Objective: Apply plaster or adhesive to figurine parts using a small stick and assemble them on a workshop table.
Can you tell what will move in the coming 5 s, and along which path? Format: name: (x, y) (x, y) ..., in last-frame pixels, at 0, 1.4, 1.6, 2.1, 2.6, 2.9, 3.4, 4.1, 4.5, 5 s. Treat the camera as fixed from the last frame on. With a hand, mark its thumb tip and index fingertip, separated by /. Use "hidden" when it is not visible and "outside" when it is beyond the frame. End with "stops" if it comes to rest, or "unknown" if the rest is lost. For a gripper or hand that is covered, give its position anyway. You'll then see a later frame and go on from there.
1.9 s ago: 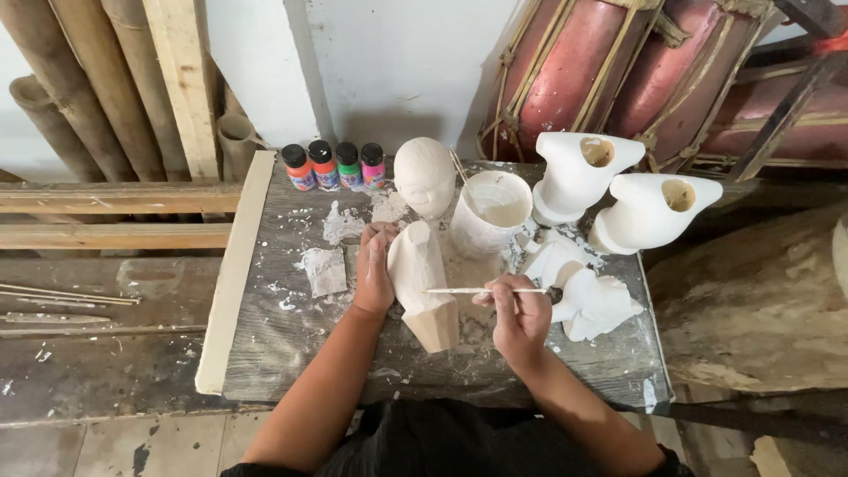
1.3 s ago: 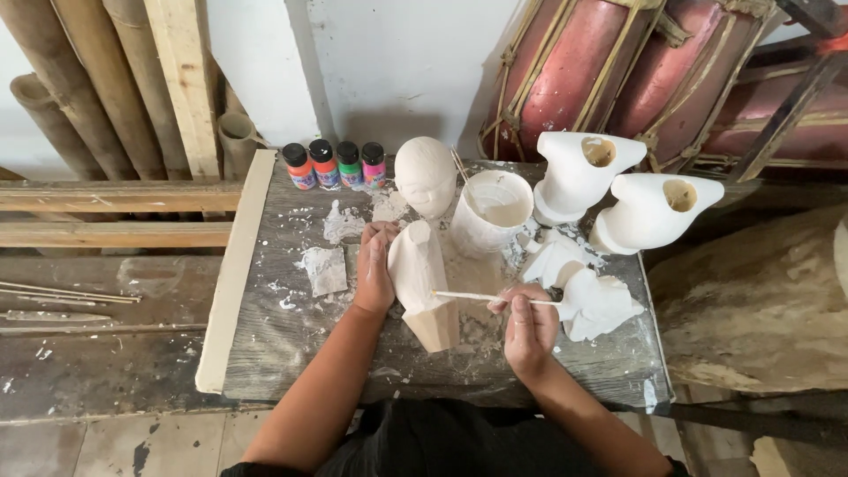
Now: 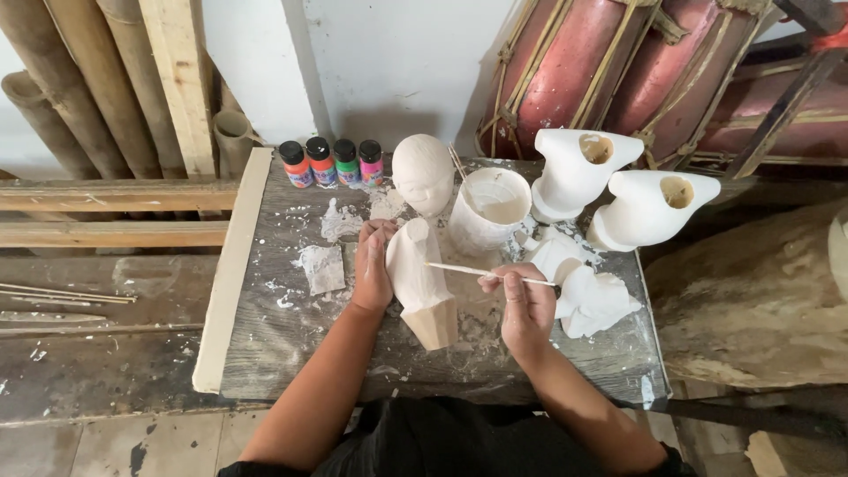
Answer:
thin white brush stick: (490, 274) (489, 273) (483, 287) (506, 276) (508, 276) (506, 274) (506, 271) (489, 278) (491, 272) (528, 204)
right hand: (510, 275)/(494, 276) (514, 272)/(499, 274) (512, 275)/(499, 282) (530, 270)/(514, 276) (534, 270)/(519, 275) (527, 267)/(514, 273) (530, 267)/(516, 270) (512, 272)/(500, 275) (516, 271)/(502, 269) (523, 195)/(516, 199)

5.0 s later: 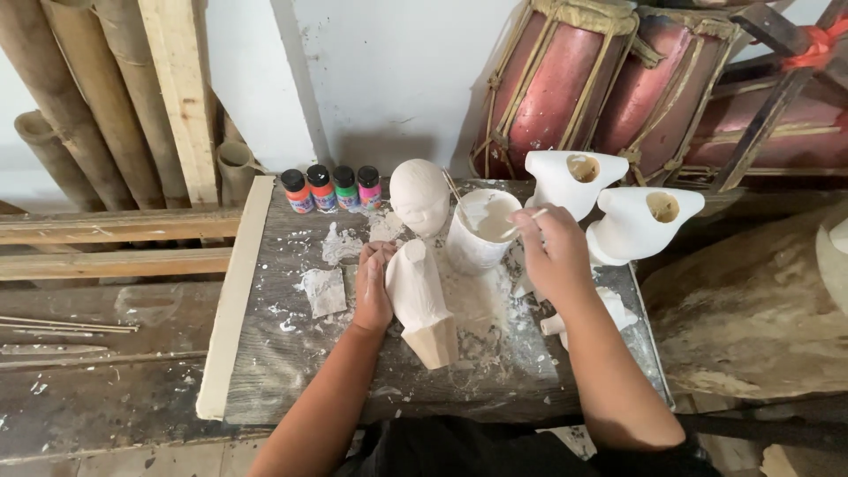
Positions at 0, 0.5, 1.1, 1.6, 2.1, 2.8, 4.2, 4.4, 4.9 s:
thin white brush stick: (522, 224) (488, 217) (499, 216) (492, 220) (493, 222) hidden (535, 197) (569, 190) (530, 211)
right hand: (517, 215)/(510, 219) (489, 209)/(489, 220) (496, 212)/(491, 216) (493, 215)/(484, 212) (490, 216)/(485, 211) (487, 222)/(484, 218) (582, 171)/(578, 167) (622, 170)/(616, 165) (552, 191)/(544, 193)

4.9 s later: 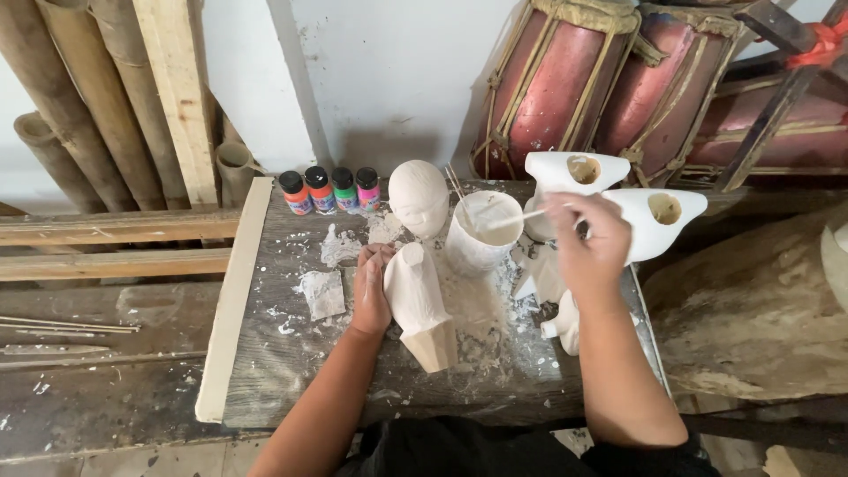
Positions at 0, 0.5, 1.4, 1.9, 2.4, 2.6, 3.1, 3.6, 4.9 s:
partly white-coated wooden figurine torso: (417, 305) (418, 304) (409, 299) (415, 310) (434, 289) stops
thin white brush stick: (529, 216) (524, 225) (525, 225) (526, 229) (531, 230) (533, 237) (549, 242) (549, 246) (518, 333)
left hand: (367, 260)/(394, 270) (368, 260)/(394, 269) (386, 245)/(396, 265) (398, 277)/(401, 274) (445, 350)/(434, 301) (451, 355)/(436, 303) (440, 361)/(429, 310) (437, 350)/(432, 300) (427, 343)/(428, 293)
right hand: (551, 196)/(543, 198) (537, 214)/(536, 208) (564, 222)/(558, 224) (541, 226)/(544, 229) (536, 239)/(538, 229) (535, 243)/(533, 235) (561, 252)/(550, 242) (559, 253)/(547, 250) (522, 338)/(507, 337)

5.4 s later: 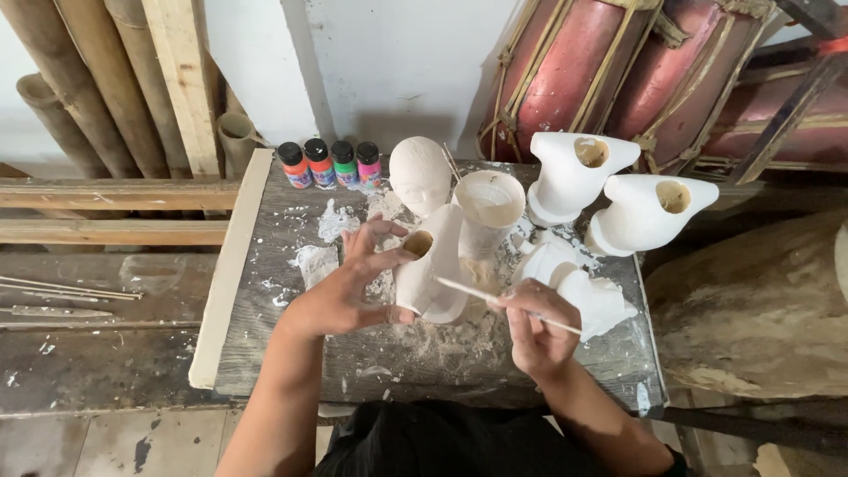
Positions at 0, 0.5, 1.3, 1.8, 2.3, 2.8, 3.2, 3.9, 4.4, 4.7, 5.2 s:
thin white brush stick: (509, 305) (516, 281) (524, 266) (515, 285) (502, 307) (502, 343) (501, 336) (512, 285) (507, 299) stops
right hand: (513, 309)/(498, 307) (518, 283)/(504, 283) (520, 263)/(505, 270) (512, 282)/(496, 293) (502, 308)/(490, 313) (502, 342)/(488, 344) (503, 328)/(490, 333) (528, 286)/(514, 282) (509, 300)/(496, 298) (513, 297)/(497, 298) (513, 293)/(498, 297)

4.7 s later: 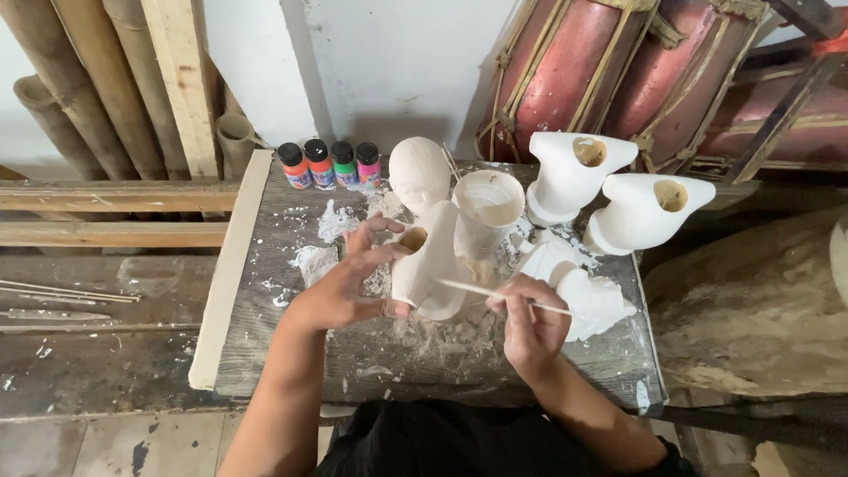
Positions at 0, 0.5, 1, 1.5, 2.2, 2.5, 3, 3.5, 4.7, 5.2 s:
thin white brush stick: (504, 295) (507, 293) (511, 279) (506, 290) (492, 302) (464, 273) (460, 272) (455, 278) (499, 307) (499, 309)
right hand: (513, 296)/(497, 297) (513, 293)/(498, 297) (514, 278)/(500, 279) (506, 291)/(492, 291) (507, 299)/(496, 299) (481, 266)/(480, 264) (471, 263)/(476, 279) (466, 264)/(470, 278) (497, 312)/(489, 306) (503, 316)/(491, 308)

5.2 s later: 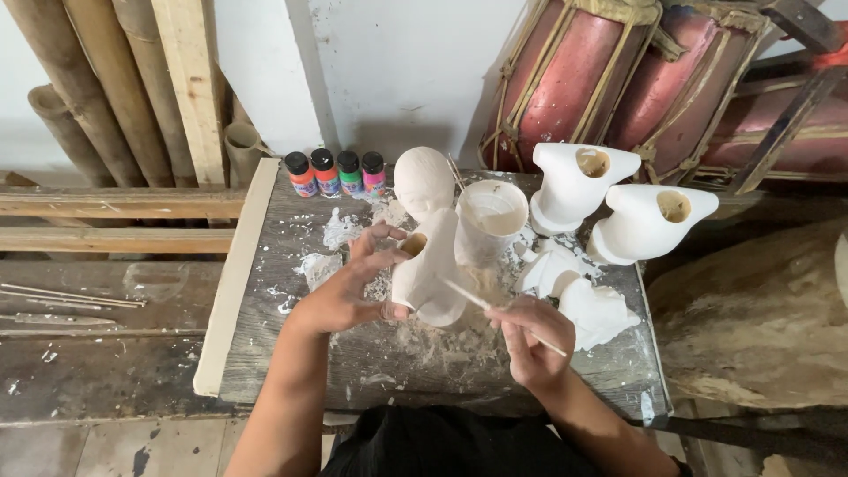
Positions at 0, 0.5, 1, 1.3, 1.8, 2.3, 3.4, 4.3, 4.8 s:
thin white brush stick: (502, 315) (490, 330) (496, 313) (495, 320) (495, 316) (497, 327) (487, 350) (489, 337) (498, 305)
right hand: (506, 322)/(494, 314) (499, 337)/(482, 336) (507, 319)/(492, 318) (498, 324)/(484, 326) (502, 321)/(486, 322) (504, 332)/(493, 333) (494, 355)/(481, 354) (495, 343)/(479, 345) (506, 310)/(487, 309)

